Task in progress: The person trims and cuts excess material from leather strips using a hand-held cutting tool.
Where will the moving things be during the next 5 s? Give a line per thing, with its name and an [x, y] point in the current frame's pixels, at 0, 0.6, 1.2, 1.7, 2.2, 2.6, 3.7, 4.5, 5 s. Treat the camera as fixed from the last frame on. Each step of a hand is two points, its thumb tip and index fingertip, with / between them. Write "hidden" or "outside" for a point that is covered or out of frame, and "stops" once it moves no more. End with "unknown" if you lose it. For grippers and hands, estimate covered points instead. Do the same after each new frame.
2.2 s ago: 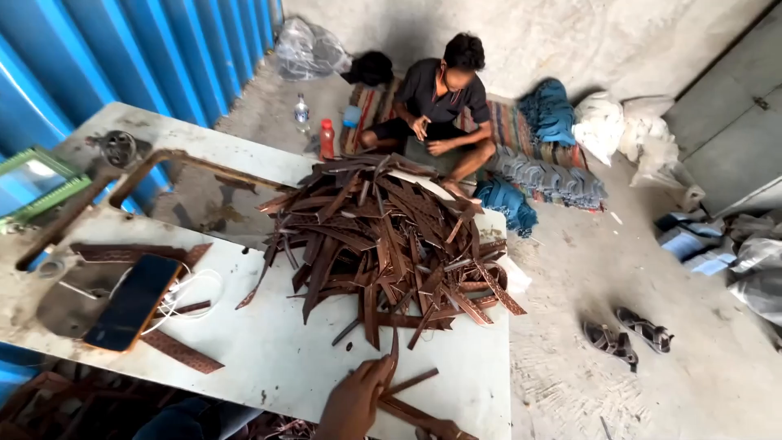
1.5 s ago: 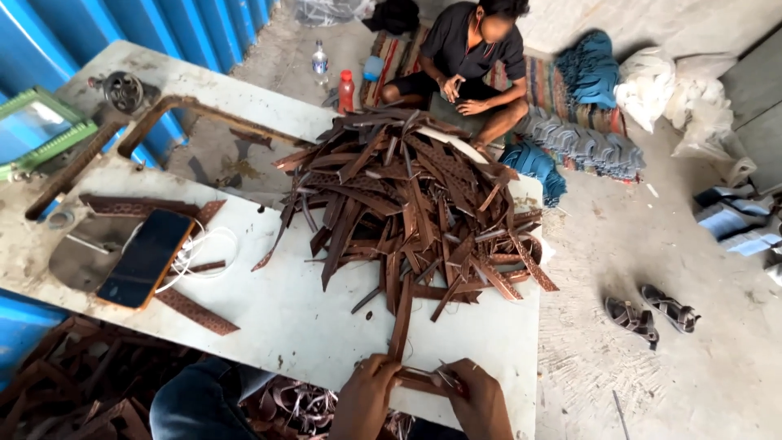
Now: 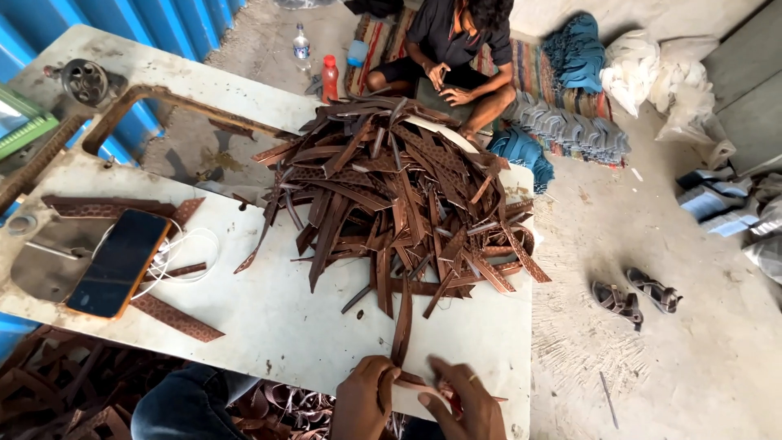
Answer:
small red-handled thread snips: [446, 391] [409, 376] [405, 379] [402, 375] [406, 375] [407, 379] [398, 373] [387, 374] [393, 371]
left hand: [392, 371]/[390, 369] [391, 376]/[390, 369] [387, 371]/[386, 369] [384, 370]/[384, 367] [388, 373]/[387, 368] [378, 371]/[383, 365] [375, 376]/[376, 370] [365, 366]/[372, 364] [366, 368]/[374, 365]
right hand: [420, 393]/[431, 356] [417, 381]/[414, 363] [419, 386]/[418, 370] [416, 384]/[412, 370] [411, 383]/[412, 366] [414, 385]/[412, 370] [402, 380]/[398, 366] [401, 383]/[399, 376] [400, 380]/[397, 368]

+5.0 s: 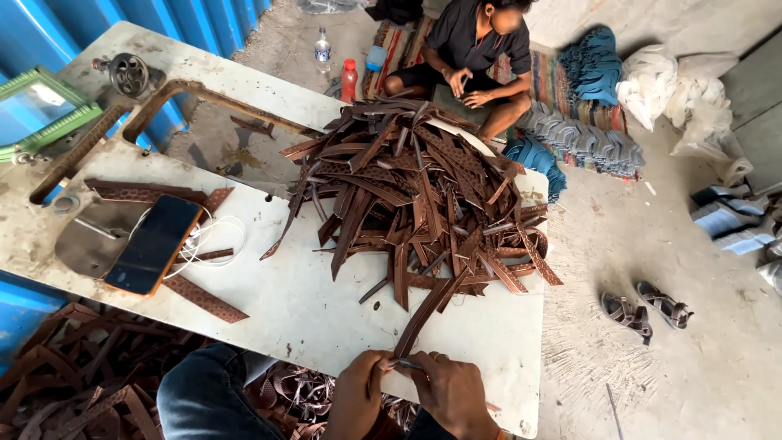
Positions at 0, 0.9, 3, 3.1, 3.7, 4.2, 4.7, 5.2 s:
small red-handled thread snips: [407, 363] [410, 371] hidden hidden [444, 407] [451, 394] [457, 382] [448, 372]
brown V-shaped leather strap: hidden hidden [415, 347] [422, 359] [401, 357] [424, 353] [410, 352] [403, 341]
left hand: [380, 360]/[387, 358] [368, 357]/[372, 363] [388, 387]/[386, 371] [401, 374]/[398, 359] [399, 376]/[406, 378] [413, 371]/[412, 371] [409, 365]/[403, 361] [396, 372]/[402, 357]
right hand: [413, 372]/[411, 360] [407, 376]/[414, 372] [431, 369]/[433, 366] [431, 382]/[427, 378] [439, 396]/[439, 378] [432, 390]/[429, 379] [431, 383]/[430, 365] [434, 373]/[442, 358]

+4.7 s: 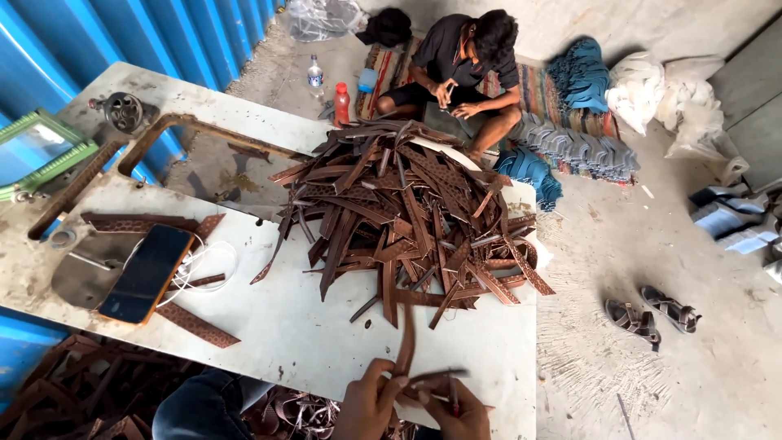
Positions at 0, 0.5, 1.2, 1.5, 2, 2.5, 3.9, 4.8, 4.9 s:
small red-handled thread snips: [452, 396] [442, 385] [426, 392] [428, 383] [440, 385] [408, 378] [404, 379] stops
brown V-shaped leather strap: [403, 367] [396, 356] stops
left hand: [401, 380]/[396, 376] [390, 387]/[395, 372] [395, 386]/[391, 369] [387, 371]/[385, 371] [392, 375]/[393, 371] [392, 373]/[392, 376] [393, 380]/[389, 378] [396, 387]/[394, 380] [394, 387]/[392, 380]
right hand: [425, 397]/[424, 379] [428, 387]/[436, 372] [402, 392]/[403, 378] [417, 387]/[424, 374] [421, 380]/[427, 357] [418, 384]/[414, 368] stops

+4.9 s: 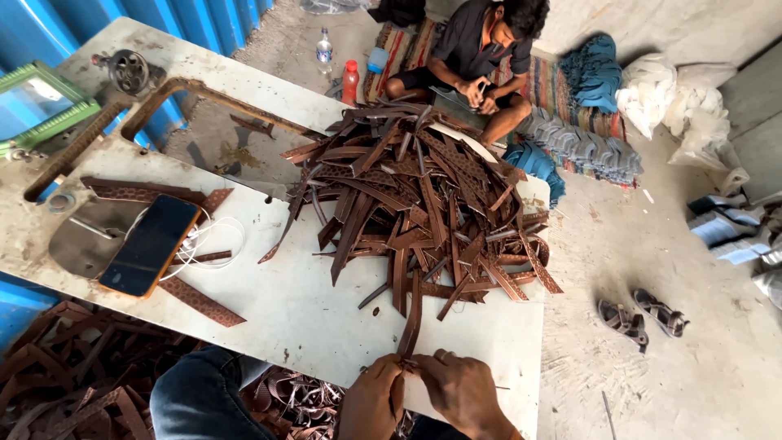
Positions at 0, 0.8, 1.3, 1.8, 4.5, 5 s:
left hand: [399, 376]/[398, 369] [399, 377]/[396, 371] [397, 375]/[394, 366] [389, 373]/[386, 364] [389, 142]/[381, 141] [383, 160]/[374, 158]

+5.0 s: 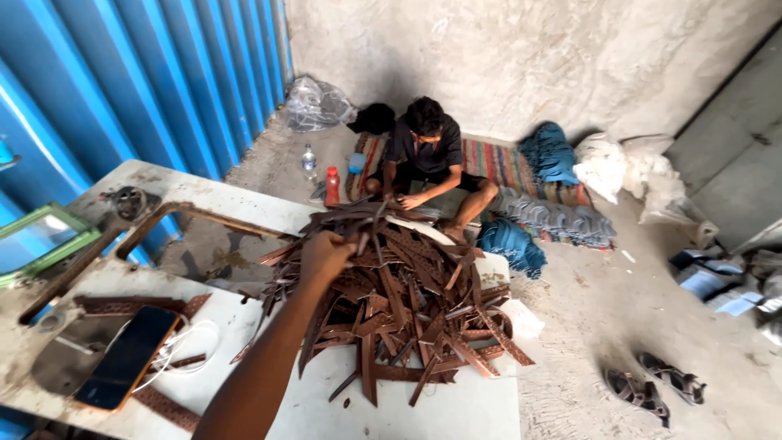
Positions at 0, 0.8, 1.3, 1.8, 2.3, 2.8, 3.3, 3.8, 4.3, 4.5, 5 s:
brown V-shaped leather strap: [367, 237] outside outside outside [391, 429] stops
left hand: [353, 253]/[346, 252] outside outside [382, 433]/[374, 417] outside outside outside stops

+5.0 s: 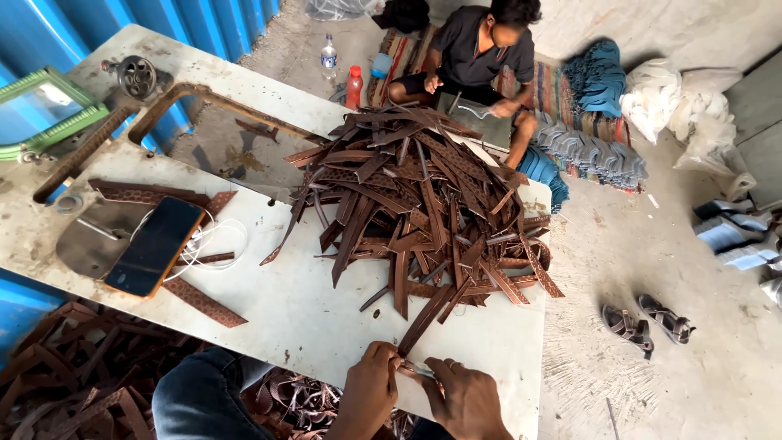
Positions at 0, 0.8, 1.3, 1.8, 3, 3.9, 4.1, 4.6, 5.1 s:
small red-handled thread snips: [420, 372] [411, 361] [420, 368] [412, 364] [412, 364] [419, 381] [414, 374] [407, 365] [402, 363]
left hand: [396, 362]/[394, 358] [398, 370]/[397, 366] [393, 364]/[394, 362] [393, 364]/[392, 363] [389, 364]/[391, 360] [391, 361]/[386, 362] [391, 365]/[387, 365] [387, 366]/[382, 366] [388, 369]/[380, 369]
right hand: [426, 374]/[431, 364] [420, 371]/[422, 362] [426, 374]/[432, 368] [420, 370]/[425, 368] [419, 373]/[425, 371] [416, 388]/[422, 363] [415, 385]/[418, 361] [411, 372]/[407, 355] [408, 373]/[417, 368]

